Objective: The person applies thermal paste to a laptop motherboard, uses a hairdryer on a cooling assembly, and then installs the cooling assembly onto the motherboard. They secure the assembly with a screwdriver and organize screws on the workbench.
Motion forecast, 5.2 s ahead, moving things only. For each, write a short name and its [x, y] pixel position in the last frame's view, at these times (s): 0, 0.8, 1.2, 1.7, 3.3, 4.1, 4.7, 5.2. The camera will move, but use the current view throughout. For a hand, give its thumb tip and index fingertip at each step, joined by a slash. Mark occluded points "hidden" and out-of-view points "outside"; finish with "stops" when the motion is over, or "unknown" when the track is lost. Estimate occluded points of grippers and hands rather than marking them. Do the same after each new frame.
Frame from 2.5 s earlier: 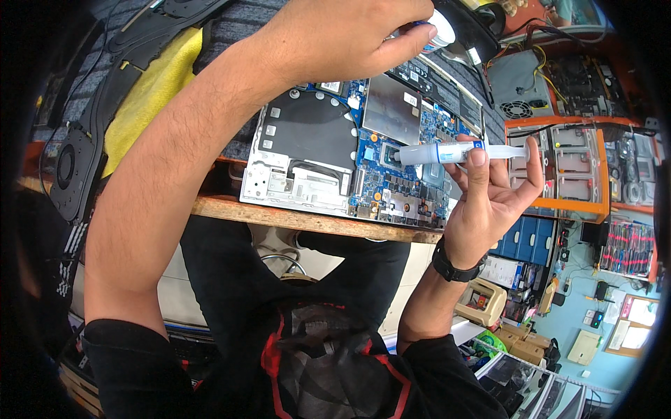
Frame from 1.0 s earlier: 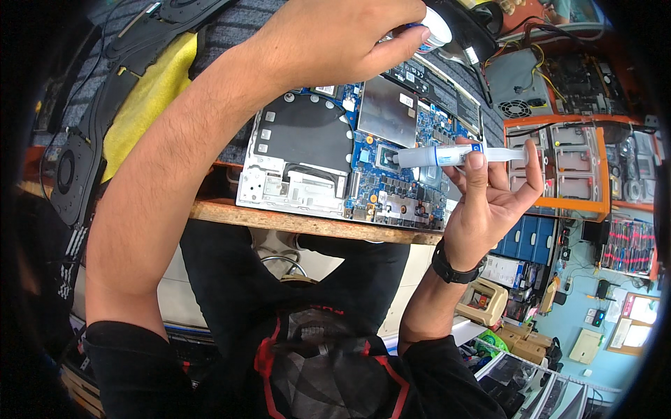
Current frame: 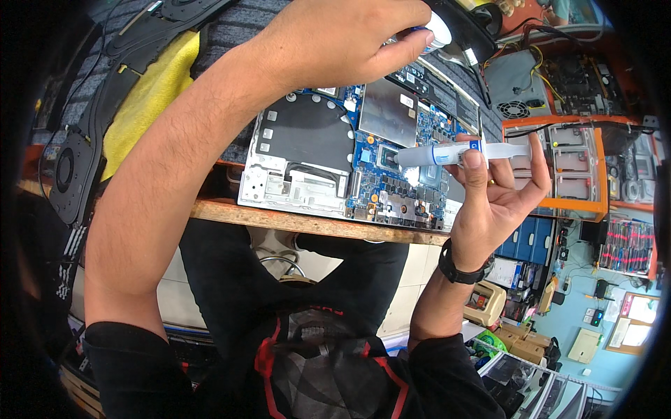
thermal paste syringe: [455, 153] [464, 140] [487, 163] stops
left hand: [422, 37]/[411, 26] [427, 41]/[419, 28] [414, 37]/[405, 25] [410, 30]/[400, 20] [411, 30]/[396, 23] stops
right hand: [470, 151]/[529, 137] [487, 138]/[530, 122] [511, 162]/[536, 152] [502, 162]/[529, 148] [501, 161]/[534, 149] [503, 159]/[535, 148] [502, 158]/[536, 147] [495, 161]/[545, 149]

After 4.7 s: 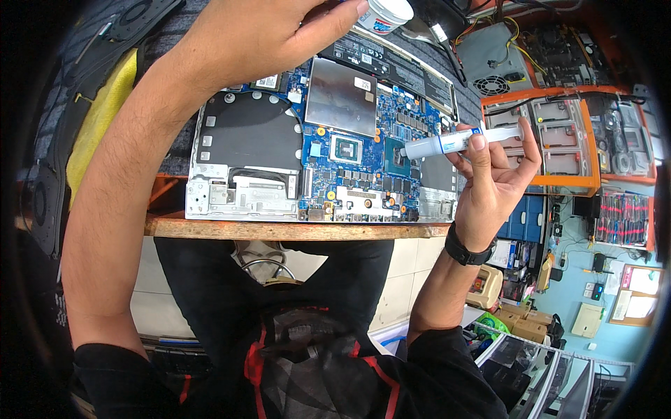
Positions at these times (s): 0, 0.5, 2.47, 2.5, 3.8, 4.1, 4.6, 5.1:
thermal paste syringe: [458, 141] [456, 143] [510, 351] [505, 348] hidden hidden hidden hidden
left hand: [351, 6]/[334, 2] [353, 6]/[336, 2] [393, 344]/[394, 321] [383, 346]/[385, 322] [140, 357]/[126, 327] [115, 351]/[98, 318] [121, 361]/[110, 325] [116, 355]/[102, 325]
right hand: [479, 137]/[517, 122] [470, 141]/[528, 122] [484, 309]/[498, 233] [470, 305]/[487, 236] outside unknown

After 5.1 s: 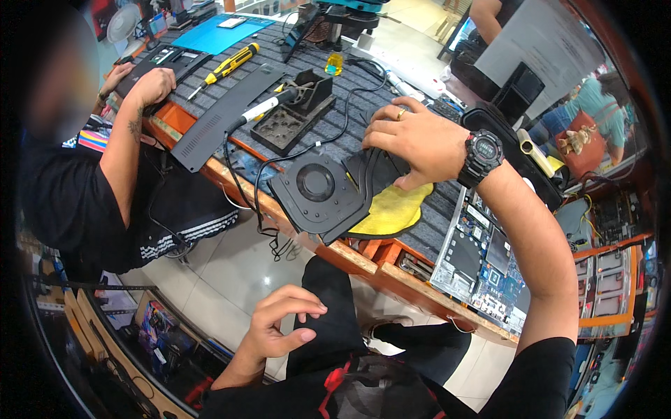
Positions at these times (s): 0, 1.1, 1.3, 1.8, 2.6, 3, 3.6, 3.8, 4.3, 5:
black dual-fan cooling assembly: [362, 176] outside [411, 407] [278, 314] [406, 358] [515, 379] [531, 392] [531, 390] [530, 384] [526, 385]
beige handheld hairdryer blower: [534, 153] [534, 153] [534, 153] [520, 143] [580, 299] [550, 416] outside outside outside [532, 415]
left hand: [315, 333]/[319, 309] outside/[482, 333] outside/[398, 332] [280, 383]/[300, 262] [373, 401]/[422, 317] [503, 389]/[509, 356] [528, 391]/[532, 369] [530, 386]/[533, 365] [529, 384]/[531, 360] [523, 388]/[528, 361]
right hand: [403, 179]/[371, 142] outside/[510, 376] [524, 322]/[542, 284] [529, 149]/[528, 142] [586, 313]/[565, 293] outside/[553, 397] outside/[529, 414] outside/[520, 416] outside/[518, 417] outside/[525, 402]

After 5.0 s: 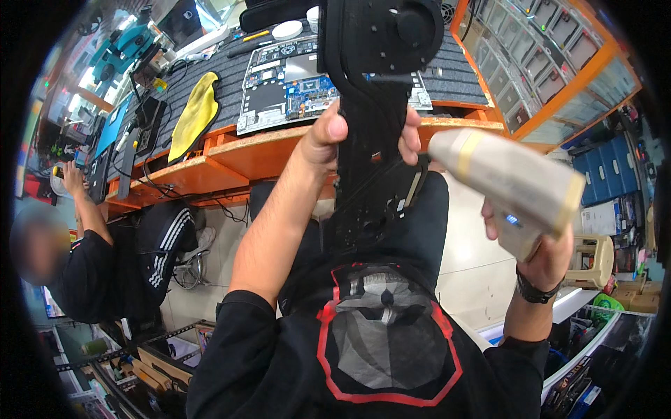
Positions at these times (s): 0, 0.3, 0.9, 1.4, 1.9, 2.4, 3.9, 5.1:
black dual-fan cooling assembly: [373, 128] [385, 136] [349, 120] [335, 117] [338, 109] [346, 109] [330, 120] [351, 127]
beige handheld hairdryer blower: [513, 189] [551, 130] [478, 219] [480, 230] [446, 236] [437, 224] [499, 153] [611, 84]
left hand: [337, 128]/[413, 116] [354, 156]/[417, 140] [289, 133]/[391, 111] [247, 118]/[374, 91] [261, 102]/[376, 78] [300, 106]/[384, 81] [281, 136]/[377, 108] [317, 155]/[391, 125]
right hand: [542, 226]/[492, 179] [609, 192]/[544, 109] [522, 229]/[495, 190] [509, 249]/[488, 214] [477, 254]/[450, 221] [482, 243]/[451, 195] [548, 186]/[484, 129] [642, 164]/[572, 97]

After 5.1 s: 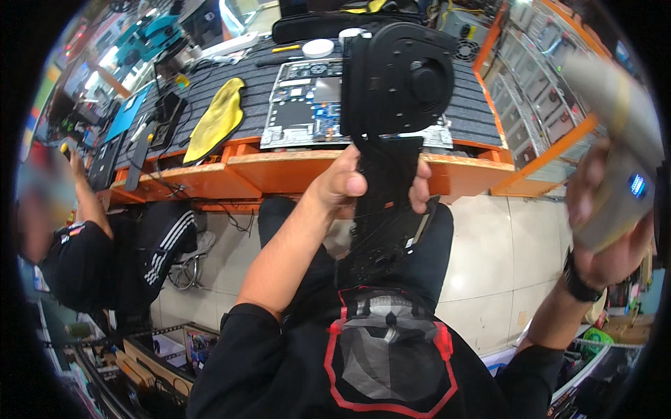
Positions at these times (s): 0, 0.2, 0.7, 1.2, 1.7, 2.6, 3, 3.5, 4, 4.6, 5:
black dual-fan cooling assembly: [388, 162] [377, 155] [369, 154] [369, 160] [346, 167] [231, 187] [214, 189] [213, 190] [216, 194] [219, 189] [220, 190]
beige handheld hairdryer blower: [621, 141] [491, 238] [458, 272] [414, 299] [408, 304] [431, 43] [298, 45] [308, 79] [423, 75] [405, 56] [325, 52]
left hand: [359, 188]/[421, 163] [336, 173]/[412, 152] [332, 172]/[406, 152] [330, 170]/[404, 159] [310, 182]/[383, 162] [193, 217]/[256, 178] [187, 227]/[239, 180] [186, 227]/[239, 180] [187, 229]/[241, 184] [190, 227]/[246, 181] [190, 227]/[244, 180]
right hand: [638, 218]/[586, 157] [536, 252]/[497, 219] [484, 296]/[463, 254] [439, 320]/[422, 279] [437, 323]/[416, 281] [440, 35]/[430, 50] [297, 36]/[302, 52] [313, 64]/[319, 89] [441, 62]/[429, 86] [418, 42]/[412, 68] [329, 38]/[335, 58]

